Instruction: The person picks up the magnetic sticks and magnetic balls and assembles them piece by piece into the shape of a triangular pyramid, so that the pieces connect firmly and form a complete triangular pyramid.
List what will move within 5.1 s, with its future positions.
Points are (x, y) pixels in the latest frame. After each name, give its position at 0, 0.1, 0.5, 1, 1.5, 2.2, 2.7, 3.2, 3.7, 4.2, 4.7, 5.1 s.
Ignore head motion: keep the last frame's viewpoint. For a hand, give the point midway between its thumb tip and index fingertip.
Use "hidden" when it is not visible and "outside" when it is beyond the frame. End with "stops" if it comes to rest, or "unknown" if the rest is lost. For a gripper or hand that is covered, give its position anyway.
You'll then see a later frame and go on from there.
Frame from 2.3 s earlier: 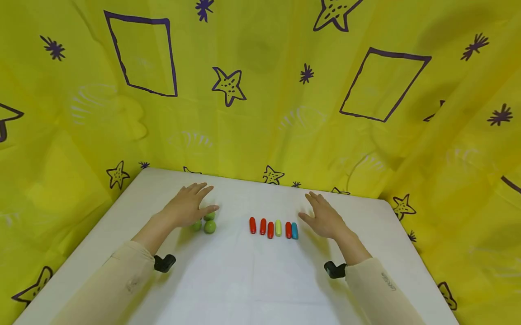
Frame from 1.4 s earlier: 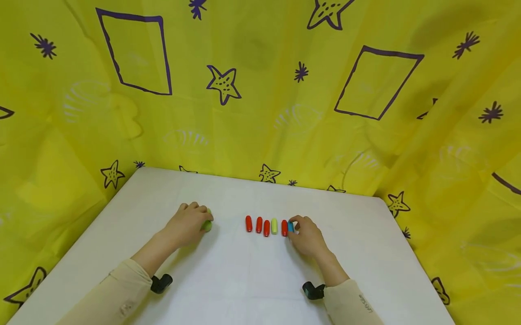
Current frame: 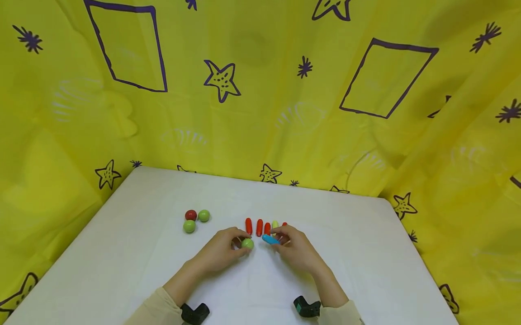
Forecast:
blue magnetic stick: (270, 239) (267, 242) (264, 246) (264, 251) stops
red magnetic stick: (285, 225) (285, 225) (285, 225) (285, 225) (285, 230) (287, 230) (286, 226) (279, 226) (272, 229) (264, 236) (259, 238) (256, 242)
left hand: (254, 245) (256, 246) (257, 248) (257, 250) (256, 250) (256, 250) (257, 250) (259, 253) stops
right hand: (275, 241) (271, 244) (269, 249) (272, 247) (286, 233) (289, 236) (289, 225) (280, 226) (272, 231) (263, 238) (259, 240) (257, 244)

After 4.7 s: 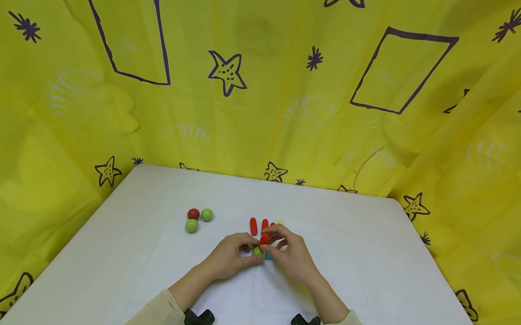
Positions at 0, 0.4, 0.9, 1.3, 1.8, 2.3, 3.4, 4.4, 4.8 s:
green magnetic ball: (258, 251) (257, 253) (256, 253) (258, 252) (261, 246) (262, 246) (270, 245) stops
blue magnetic stick: (269, 255) (272, 255) (276, 254) (276, 249) (276, 244) (276, 244) (278, 238) stops
red magnetic stick: (265, 239) (262, 243) (261, 246) (260, 245) (252, 239) (249, 243) (256, 242) stops
green magnetic ball: (207, 214) (207, 214) (207, 214) (207, 214) (207, 214) (207, 214) (210, 216) (225, 218) (237, 228)
left hand: (267, 255) (267, 256) (267, 257) (266, 257) (264, 250) (265, 250) (226, 215) (233, 219) (246, 230)
right hand: (265, 241) (263, 245) (264, 247) (269, 245) (267, 246) (263, 248) (272, 250) stops

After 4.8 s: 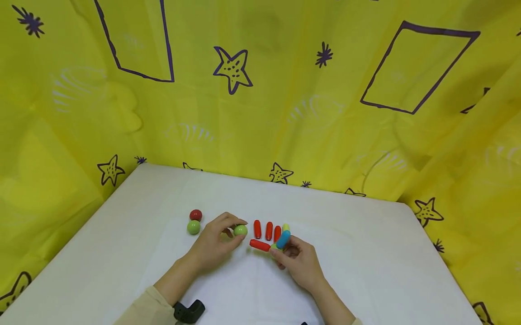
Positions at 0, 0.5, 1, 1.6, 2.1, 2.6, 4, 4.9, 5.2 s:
blue magnetic stick: (283, 239) (283, 239) (281, 238) (280, 244) (281, 244) (279, 245) (273, 249) stops
green magnetic ball: (240, 231) (244, 238) (243, 244) stops
left hand: (249, 233) (254, 240) (253, 246) (254, 251) stops
right hand: (277, 253) (277, 252) (278, 252) (278, 254) (277, 252) (278, 247) (276, 250) (292, 231) (290, 227)

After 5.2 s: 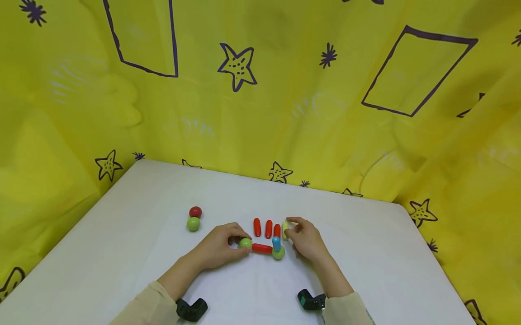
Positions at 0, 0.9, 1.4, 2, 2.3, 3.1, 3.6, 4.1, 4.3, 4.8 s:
pale yellow magnetic stick: (286, 229) (290, 233) (292, 227) (281, 219) (272, 223) (257, 237) (257, 236) (255, 239) stops
right hand: (290, 226) (292, 227) (293, 220) (285, 217) (277, 221) (259, 237) (260, 237) (279, 251) (281, 252) (282, 255)

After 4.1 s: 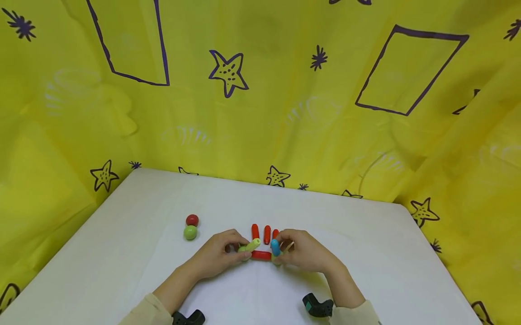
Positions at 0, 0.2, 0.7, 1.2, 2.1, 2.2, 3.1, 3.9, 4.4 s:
green magnetic ball: (277, 260) (277, 261) (277, 263) (278, 266) (279, 272) (279, 272) (277, 266) (276, 255) (275, 253)
blue magnetic stick: (275, 247) (275, 248) (275, 249) (272, 249) (267, 253) (266, 253) (263, 256) (259, 255) (259, 254)
red magnetic stick: (261, 255) (262, 256) (262, 259) (260, 262) (263, 274) (263, 274) (262, 273) (267, 270) (269, 268)
green magnetic ball: (243, 252) (244, 253) (244, 257) (244, 261) (244, 281) (244, 282) (245, 279) (255, 285) (260, 286)
pale yellow magnetic stick: (252, 246) (252, 245) (253, 247) (253, 248) (250, 258) (249, 258) (248, 256) (247, 265) (250, 272)
left hand: (255, 253) (255, 253) (255, 256) (255, 260) (252, 273) (251, 274) (255, 261) (253, 268) (250, 260)
right hand: (276, 257) (278, 258) (280, 260) (276, 263) (273, 267) (273, 266) (275, 264) (273, 258) (273, 253)

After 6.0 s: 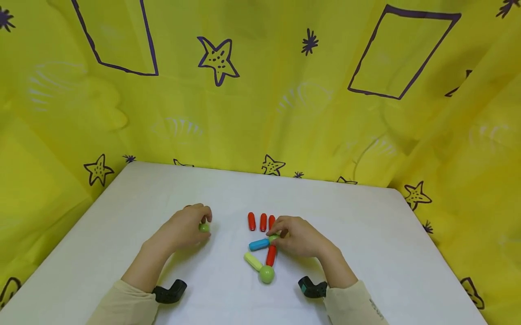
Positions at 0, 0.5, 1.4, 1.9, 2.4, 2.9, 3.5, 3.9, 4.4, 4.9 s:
green magnetic ball: (204, 228) (232, 241) (239, 243) (239, 243) (239, 244) stops
left hand: (211, 230) (241, 243) (247, 244) (247, 242) (245, 240) (245, 240) (247, 242) (247, 243) (250, 246) (250, 246)
right hand: (274, 241) (272, 241) (270, 242) (256, 254) (251, 264) (253, 262) (255, 258) (276, 221) (276, 223) (275, 228)

